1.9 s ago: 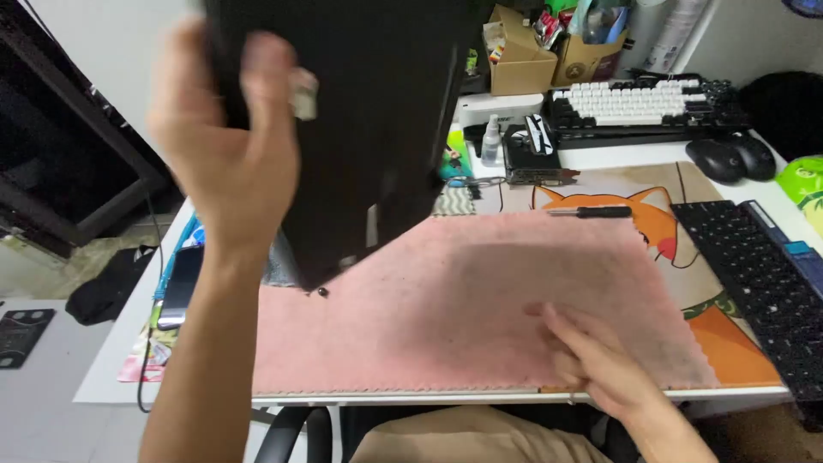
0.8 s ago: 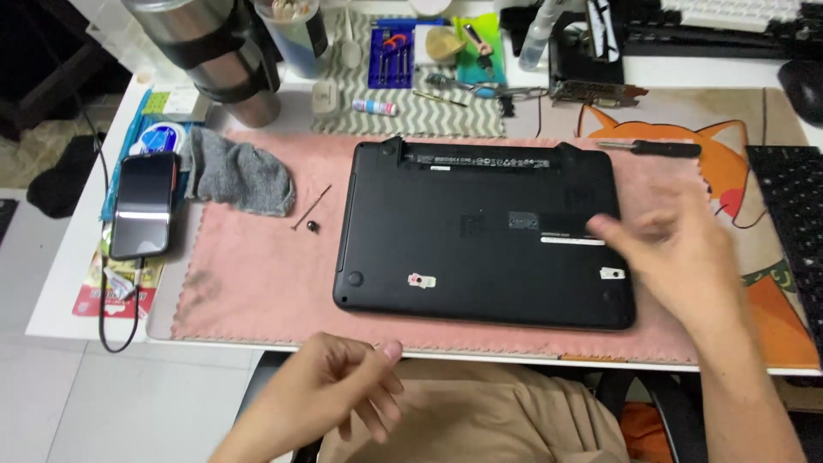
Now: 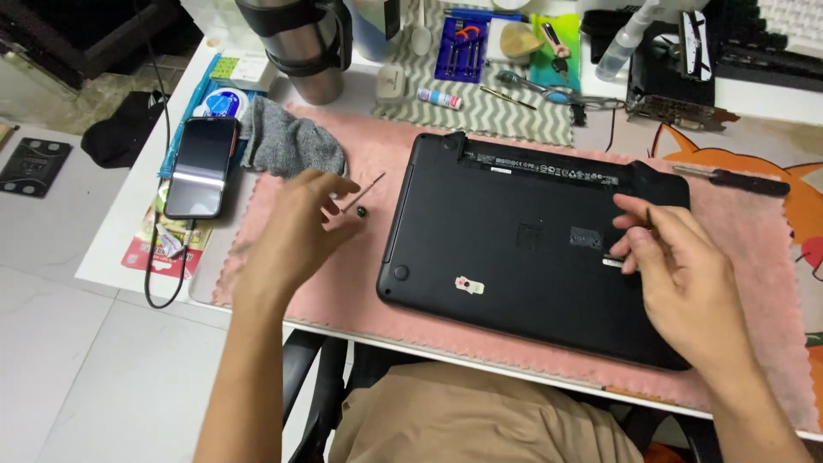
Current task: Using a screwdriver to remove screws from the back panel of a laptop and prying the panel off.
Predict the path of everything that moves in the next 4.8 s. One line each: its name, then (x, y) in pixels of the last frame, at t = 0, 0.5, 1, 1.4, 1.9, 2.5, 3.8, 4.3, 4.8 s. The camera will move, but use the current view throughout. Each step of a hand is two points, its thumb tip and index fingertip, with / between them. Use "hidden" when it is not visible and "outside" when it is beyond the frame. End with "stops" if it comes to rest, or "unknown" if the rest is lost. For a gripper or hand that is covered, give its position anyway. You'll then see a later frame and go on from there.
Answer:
silver precision screwdriver: hidden (594, 214) (599, 159) (602, 123) (593, 135) (604, 129) hidden (577, 105) (584, 124)
small black magnet: (361, 211) (370, 189) hidden hidden hidden hidden hidden hidden hidden
metal drawing compass with blue grip: (561, 96) (561, 96) (561, 96) (561, 96) (561, 96) (561, 96) (541, 95) (540, 72) (505, 26)
left hand: (362, 226)/(358, 195) (372, 195)/(380, 184) (569, 142)/(577, 115) (550, 150)/(567, 125) (548, 153)/(555, 134) (555, 142)/(561, 132) (497, 63)/(495, 62) (510, 72)/(513, 61) (508, 75)/(509, 76)
right hand: (637, 234)/(619, 199) (564, 225)/(552, 204) (565, 110)/(571, 103) (548, 141)/(566, 123) (553, 160)/(562, 132) (554, 151)/(560, 128) (564, 129)/(565, 124) (561, 110)/(557, 101) (568, 139)/(570, 137)

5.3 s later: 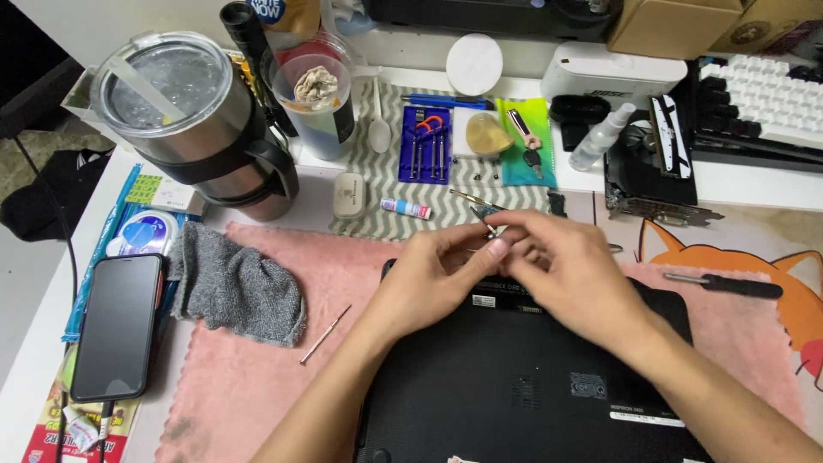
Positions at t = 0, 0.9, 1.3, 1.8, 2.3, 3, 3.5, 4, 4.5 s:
silver precision screwdriver: (491, 231) (435, 263) stops
left hand: (503, 251)/(514, 234) (425, 214)/(457, 218) (428, 214)/(460, 219) stops
right hand: (505, 257)/(489, 221) (495, 173)/(492, 165) (493, 172)/(494, 159) (493, 171)/(495, 160) (489, 175)/(490, 168) (494, 167)/(499, 170) (502, 158)/(505, 161) (566, 139)/(538, 135) (489, 165)/(495, 160)

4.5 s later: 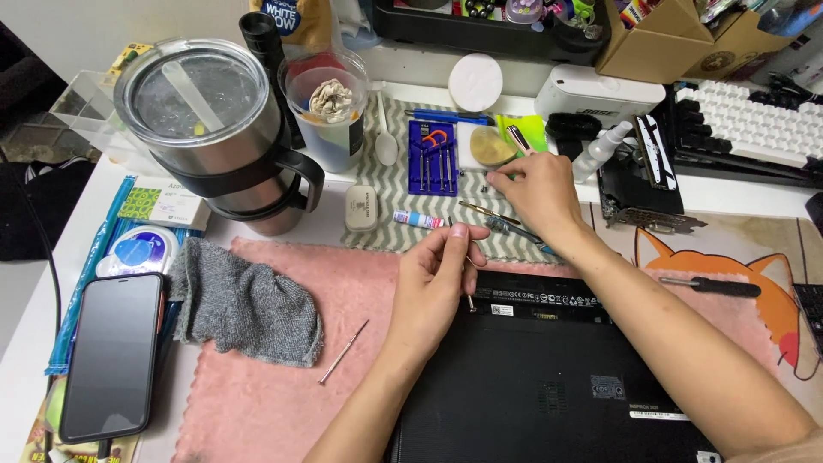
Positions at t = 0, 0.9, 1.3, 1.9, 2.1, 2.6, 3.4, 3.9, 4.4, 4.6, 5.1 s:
silver precision screwdriver: (464, 270) (462, 271) (463, 272) (464, 271) (463, 272) (463, 272) (465, 275) (462, 272) (466, 271) (477, 261) (535, 284)
left hand: (459, 226)/(487, 232) (459, 227)/(486, 231) (459, 226)/(486, 231) (460, 227)/(488, 231) (460, 226)/(487, 231) (458, 228)/(485, 232) (463, 230)/(491, 238) (458, 228)/(486, 232) (458, 228)/(485, 234) (473, 234)/(490, 232) (553, 295)/(553, 256)
right hand: (491, 177)/(496, 172) (479, 172)/(478, 164) (483, 179)/(477, 173) (488, 143)/(495, 156) (468, 178)/(463, 170) (471, 166)/(473, 161) (446, 117)/(438, 117) (441, 134)/(431, 132) (446, 122)/(436, 119) (466, 139)/(456, 130) (554, 320)/(550, 264)

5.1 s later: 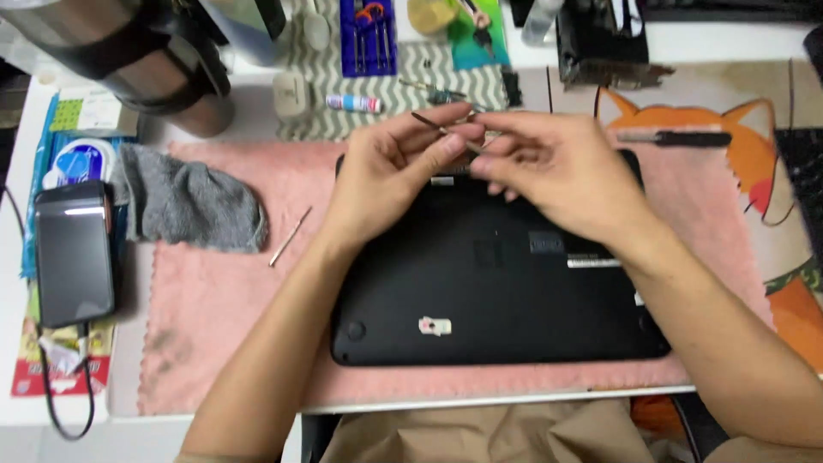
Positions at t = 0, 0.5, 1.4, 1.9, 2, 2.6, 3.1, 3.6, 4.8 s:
silver precision screwdriver: (453, 135) (723, 235) (741, 299) (726, 297) (728, 297) (730, 294) (718, 296) (722, 298) (716, 296)
left hand: (466, 141)/(469, 102) (317, 221)/(301, 212) (525, 306)/(524, 294) (598, 360)/(592, 344) (599, 356)/(591, 343) (670, 362)/(666, 347) (663, 349)/(659, 334) (668, 346)/(664, 332) (274, 236)/(284, 221)
right hand: (475, 171)/(471, 115) (762, 240)/(753, 228) (705, 299)/(728, 298) (707, 290)/(717, 277) (707, 294)/(713, 284) (728, 292)/(705, 258) (703, 282)/(745, 264) (710, 286)/(735, 262) (718, 296)/(720, 270)

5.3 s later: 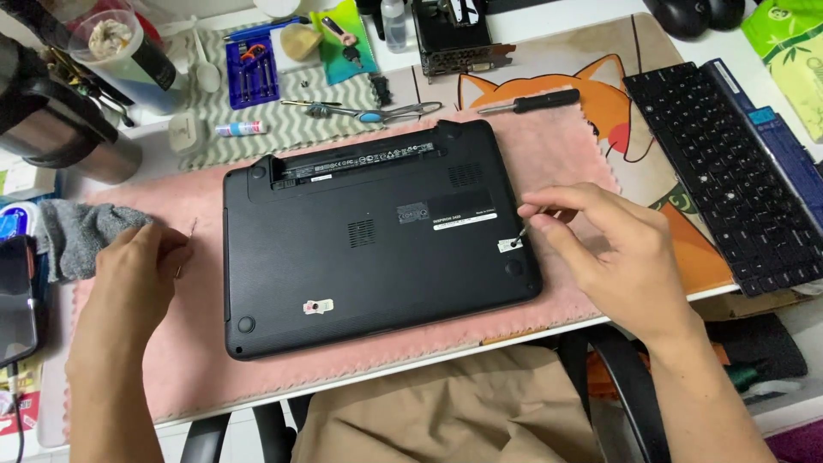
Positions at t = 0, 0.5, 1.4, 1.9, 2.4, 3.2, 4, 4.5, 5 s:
silver precision screwdriver: (530, 224) (538, 221) (576, 231) (553, 263) (549, 268) (549, 265) (543, 268) stops
small black magnet: hidden hidden (508, 237) (503, 235) (517, 263) (516, 276) stops
left hand: (181, 251)/(178, 252) (198, 213)/(201, 192) (505, 242)/(513, 230) (507, 242)/(520, 220) (522, 279)/(526, 262) (518, 292)/(520, 277) (525, 297)/(511, 282) (523, 291)/(526, 274) (522, 292)/(529, 274)
right hand: (535, 223)/(526, 199) (525, 228)/(525, 194) (571, 238)/(571, 208) (548, 268)/(542, 259) (550, 267)/(534, 268) (531, 279)/(522, 247) (542, 284)/(517, 261) (560, 263)/(528, 253) (555, 270)/(524, 253)

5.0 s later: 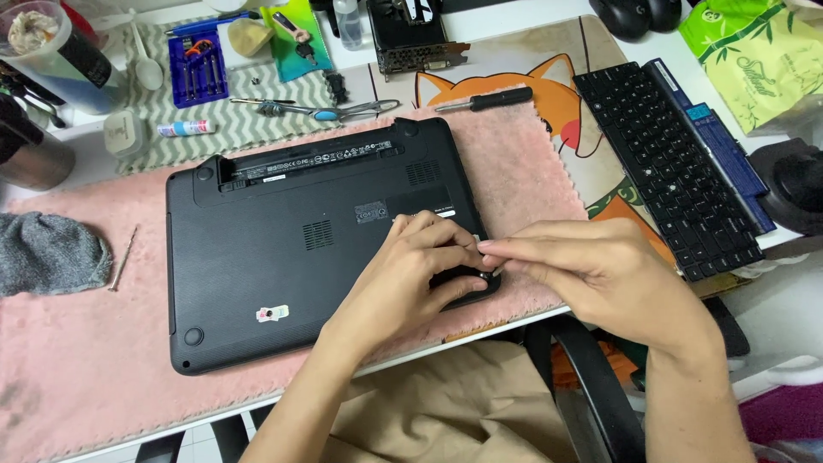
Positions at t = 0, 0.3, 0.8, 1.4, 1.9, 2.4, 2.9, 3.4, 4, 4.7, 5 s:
right hand: (516, 265)/(485, 250) (506, 274)/(485, 242) (503, 277)/(477, 240) (521, 253)/(497, 225) (515, 264)/(498, 244) (514, 267)/(488, 239) (503, 273)/(485, 238) (516, 269)/(487, 232) (510, 265)/(482, 233) (518, 260)/(502, 227) (519, 261)/(505, 227)

